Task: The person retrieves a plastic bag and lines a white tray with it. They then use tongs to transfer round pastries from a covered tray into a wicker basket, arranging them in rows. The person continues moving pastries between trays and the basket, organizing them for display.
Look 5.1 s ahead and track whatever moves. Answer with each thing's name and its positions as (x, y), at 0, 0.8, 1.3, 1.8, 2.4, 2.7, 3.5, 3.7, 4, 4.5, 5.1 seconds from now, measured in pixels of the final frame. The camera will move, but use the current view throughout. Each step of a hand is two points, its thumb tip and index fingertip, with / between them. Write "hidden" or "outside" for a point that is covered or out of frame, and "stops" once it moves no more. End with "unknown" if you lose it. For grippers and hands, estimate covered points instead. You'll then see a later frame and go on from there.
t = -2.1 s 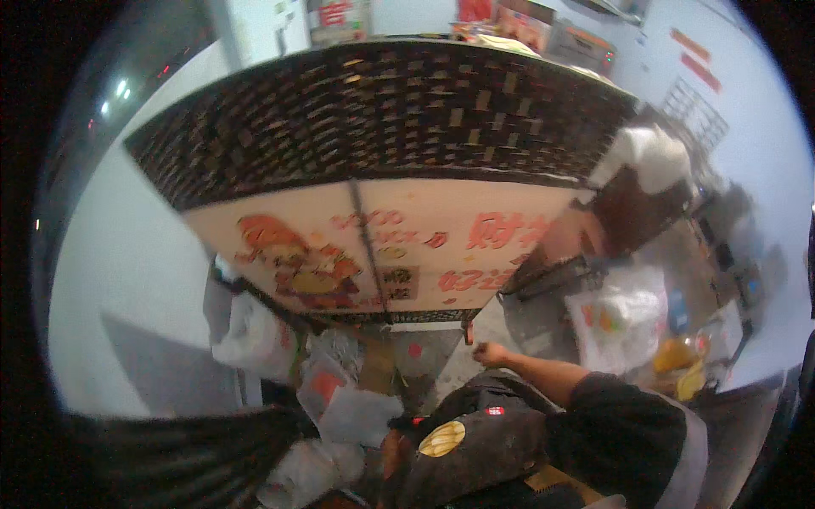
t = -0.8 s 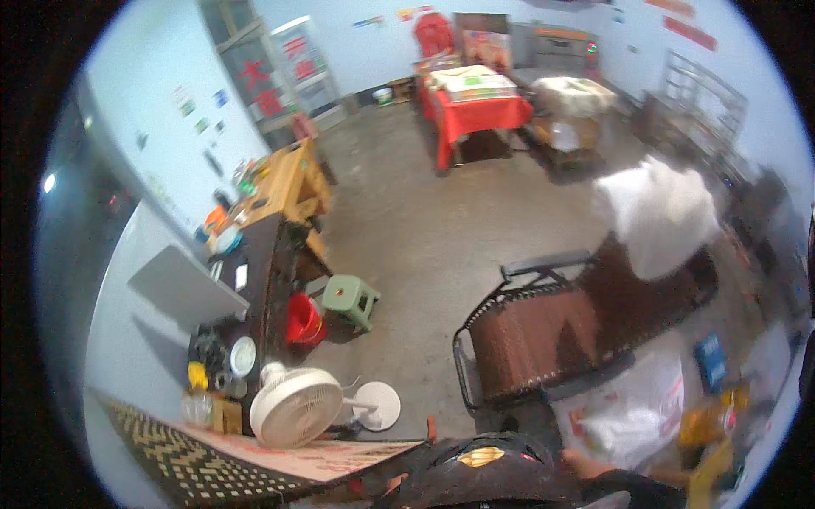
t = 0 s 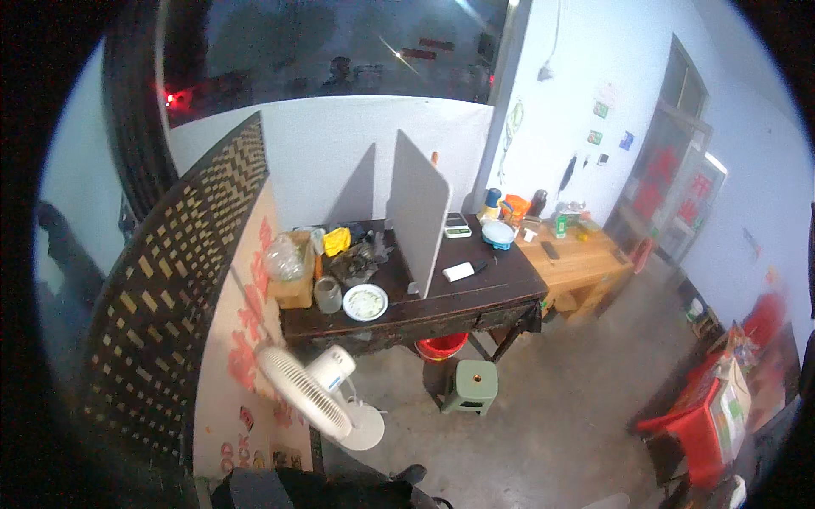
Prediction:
cream cloth cover: (737, 385) (737, 385) (737, 385) (737, 385) (737, 385) (736, 385) (749, 378) (755, 382) (761, 387) (741, 381) (737, 389)
left hand: (392, 460)/(388, 462) (534, 411)/(531, 412) (599, 395)/(597, 396) (650, 334)/(650, 336) (669, 352)/(668, 352) (679, 343)/(678, 343) (752, 357)/(751, 363) (766, 356)/(766, 361) (772, 359)/(772, 363) (719, 350)/(717, 352) (721, 363)/(719, 363)
right hand: (507, 490)/(497, 499) outside (622, 474)/(616, 479) (629, 455)/(625, 457) (706, 383)/(704, 389) (714, 382)/(709, 389) (764, 364)/(762, 366) (772, 372)/(770, 376) (771, 378)/(771, 382) (724, 367)/(720, 376) (709, 405)/(705, 406)

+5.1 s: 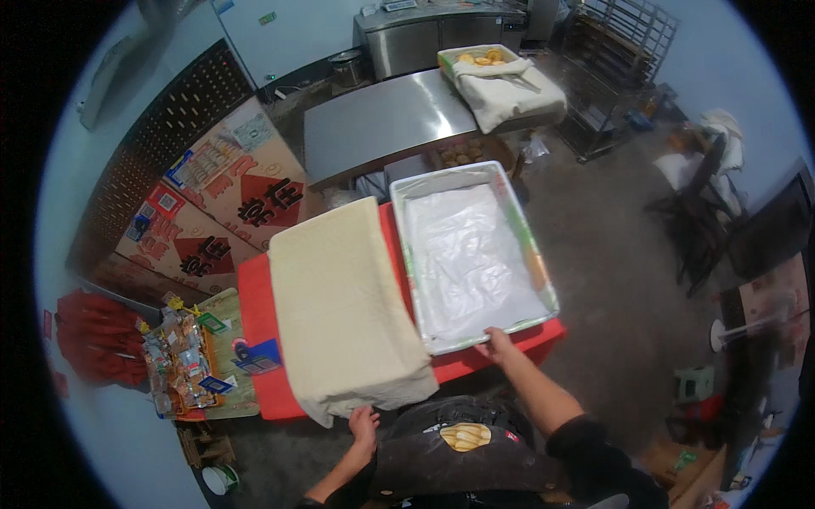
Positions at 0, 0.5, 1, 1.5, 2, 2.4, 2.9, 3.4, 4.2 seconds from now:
white and green tray with plastic liner: (471, 255) (542, 276) (573, 226) (518, 130) (446, 106) (384, 107) (398, 130) (417, 93) (412, 95)
metal tongs: (520, 81) (520, 81) (520, 81) (520, 81) (520, 81) (520, 81) (520, 81) (520, 81) (501, 83)
left hand: (367, 406)/(369, 407) (521, 356)/(519, 358) (570, 316)/(566, 314) (550, 219)/(532, 224) (487, 181)/(472, 186) (385, 154)/(382, 162) (379, 158)/(381, 164) (452, 114)/(441, 116) (512, 104)/(507, 108)
right hand: (484, 328)/(480, 331) (574, 347)/(570, 351) (626, 293)/(624, 299) (578, 197)/(575, 203) (516, 148)/(510, 163) (541, 129)/(531, 138) (619, 188)/(620, 194) (588, 133)/(587, 135) (577, 110)/(576, 113)

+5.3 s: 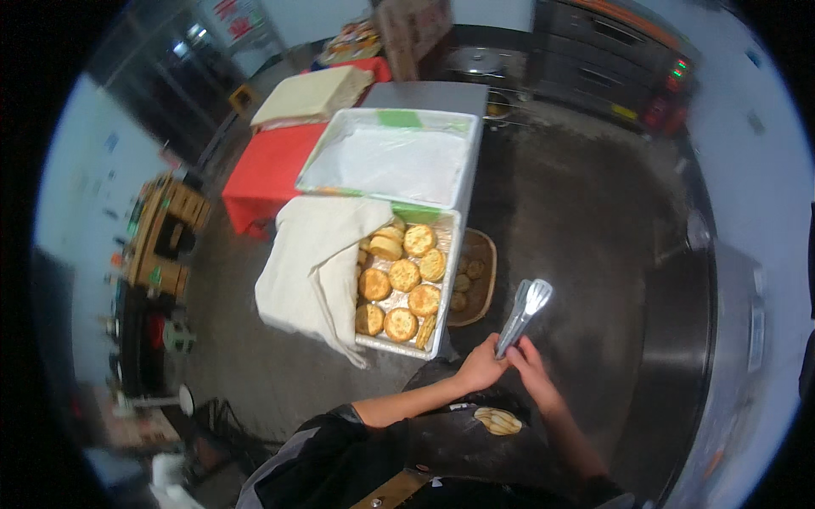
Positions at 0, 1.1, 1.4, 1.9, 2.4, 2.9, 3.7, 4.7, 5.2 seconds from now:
metal tongs: (521, 317) (443, 228) (439, 232) (441, 233) (443, 227) (431, 221) (415, 248) (420, 263) (403, 254)
left hand: (510, 358)/(505, 344) (412, 336)/(382, 345) (409, 340)/(382, 349) (408, 343)/(385, 351) stops
right hand: (511, 348)/(510, 334) (434, 237)/(459, 241) (430, 239)/(452, 248) (433, 239)/(452, 247) (457, 231)/(475, 229) (448, 225)/(456, 208) (433, 250)/(444, 230) (435, 260)/(436, 250) (430, 260)/(426, 246)

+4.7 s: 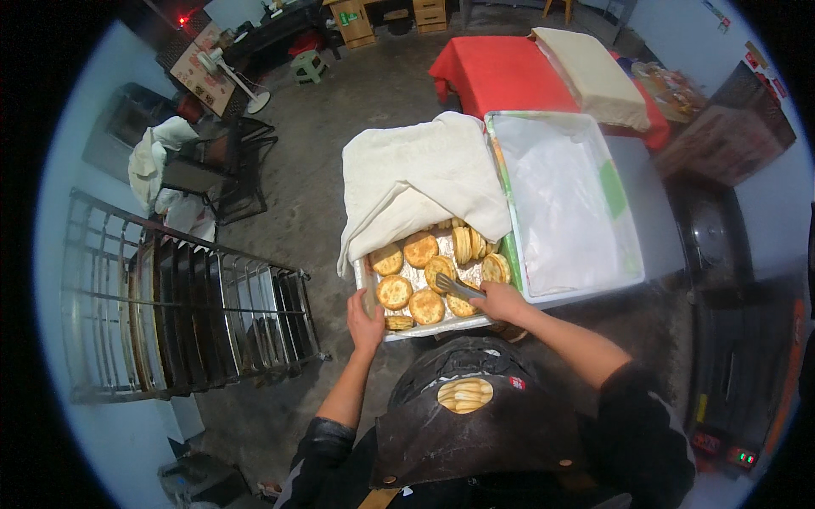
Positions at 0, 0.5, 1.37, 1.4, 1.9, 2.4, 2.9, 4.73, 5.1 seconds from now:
metal tongs: (460, 290) (465, 270) (443, 282) (443, 282) (442, 276) (446, 281) (476, 289) (421, 278) (413, 276)
round golden pastry: (441, 274) (450, 255) (449, 247) stops
round golden pastry: (420, 249) (420, 249) (420, 249) (420, 249) (425, 257) (435, 256) (437, 245) stops
round golden pastry: (399, 323) (399, 323) (399, 323) (399, 323) (399, 323) (403, 315) (400, 290) (427, 248) (427, 248)
right hand: (472, 300)/(485, 294) (470, 295)/(483, 285) (443, 290)/(446, 304) (444, 287)/(445, 302) (449, 294)/(458, 288) (456, 305)/(470, 277) (490, 315)/(499, 290) (437, 300)/(440, 285) (422, 292)/(423, 284)

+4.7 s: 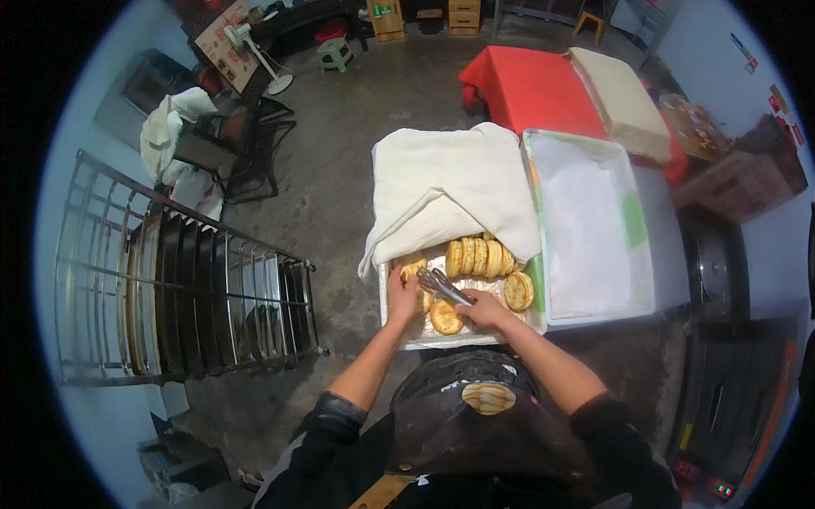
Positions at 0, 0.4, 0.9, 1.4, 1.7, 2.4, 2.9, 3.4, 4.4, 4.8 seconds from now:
metal tongs: (443, 288) (433, 283) (457, 291) (499, 314) (508, 314) (537, 306) (529, 281) (522, 276) (525, 296) (520, 296)
round golden pastry: (413, 270) (411, 268) (435, 259) stops
round golden pastry: (423, 302) (423, 302) (426, 303) (429, 304) (428, 304) (429, 270) (435, 264) (419, 268) stops
round golden pastry: (446, 317) (446, 317) (446, 317) (446, 317) (446, 317) (446, 317) (446, 317) (458, 314) (412, 267) (407, 266)
left hand: (413, 280)/(400, 265) (417, 275)/(400, 268) (442, 272)/(439, 263) (432, 307)/(426, 288) (422, 304)/(429, 294) (447, 306)/(441, 293) (435, 283)/(429, 272) (454, 317)/(443, 303) (419, 275)/(399, 260) (422, 268)/(410, 257)
right hand: (458, 311)/(460, 296) (442, 301)/(442, 292) (464, 314)/(474, 292) (511, 343)/(524, 320) (520, 340)/(533, 315) (550, 339)/(563, 312) (549, 300)/(549, 289) (532, 278)/(536, 267) (549, 312)/(550, 308) (547, 319)/(550, 304)

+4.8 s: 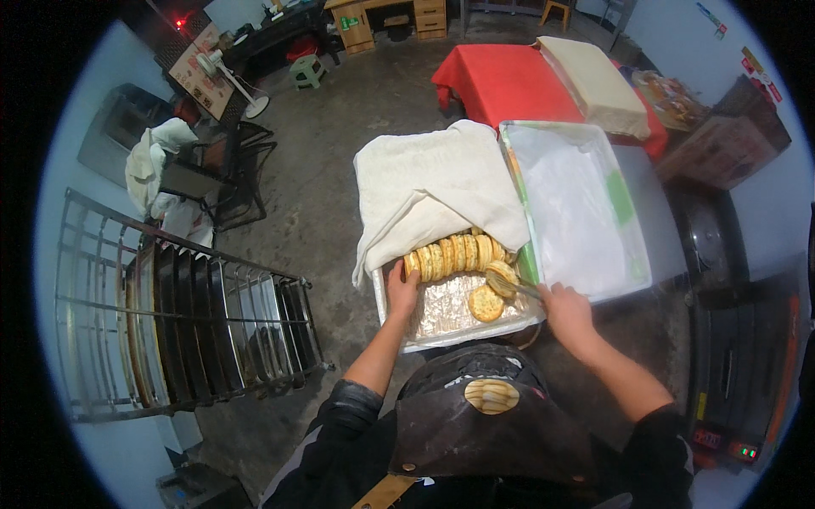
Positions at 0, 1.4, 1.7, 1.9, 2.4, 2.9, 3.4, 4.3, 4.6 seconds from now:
metal tongs: (514, 285) (484, 276) (499, 282) (488, 271) (462, 265) (460, 265) (494, 280) (512, 304) (508, 302)
round golden pastry: (502, 279) (496, 253) stops
round golden pastry: (485, 303) (485, 303) (485, 303) (485, 303) (485, 303) (485, 303) (485, 303) (488, 306) (467, 306)
left hand: (416, 271)/(402, 261) (400, 264)/(399, 273) (402, 266)/(406, 268) (414, 271)/(417, 276) (431, 262)/(446, 268) (435, 259)/(455, 268) (438, 258)/(457, 268) (478, 309)/(478, 302) (453, 311)/(454, 299)
right hand: (545, 305)/(545, 289) (494, 302)/(501, 290) (510, 307)/(519, 293) (502, 296)/(511, 276) (474, 292)/(488, 268) (472, 295)/(486, 273) (505, 309)/(519, 288) (527, 315)/(542, 302) (530, 317)/(534, 298)

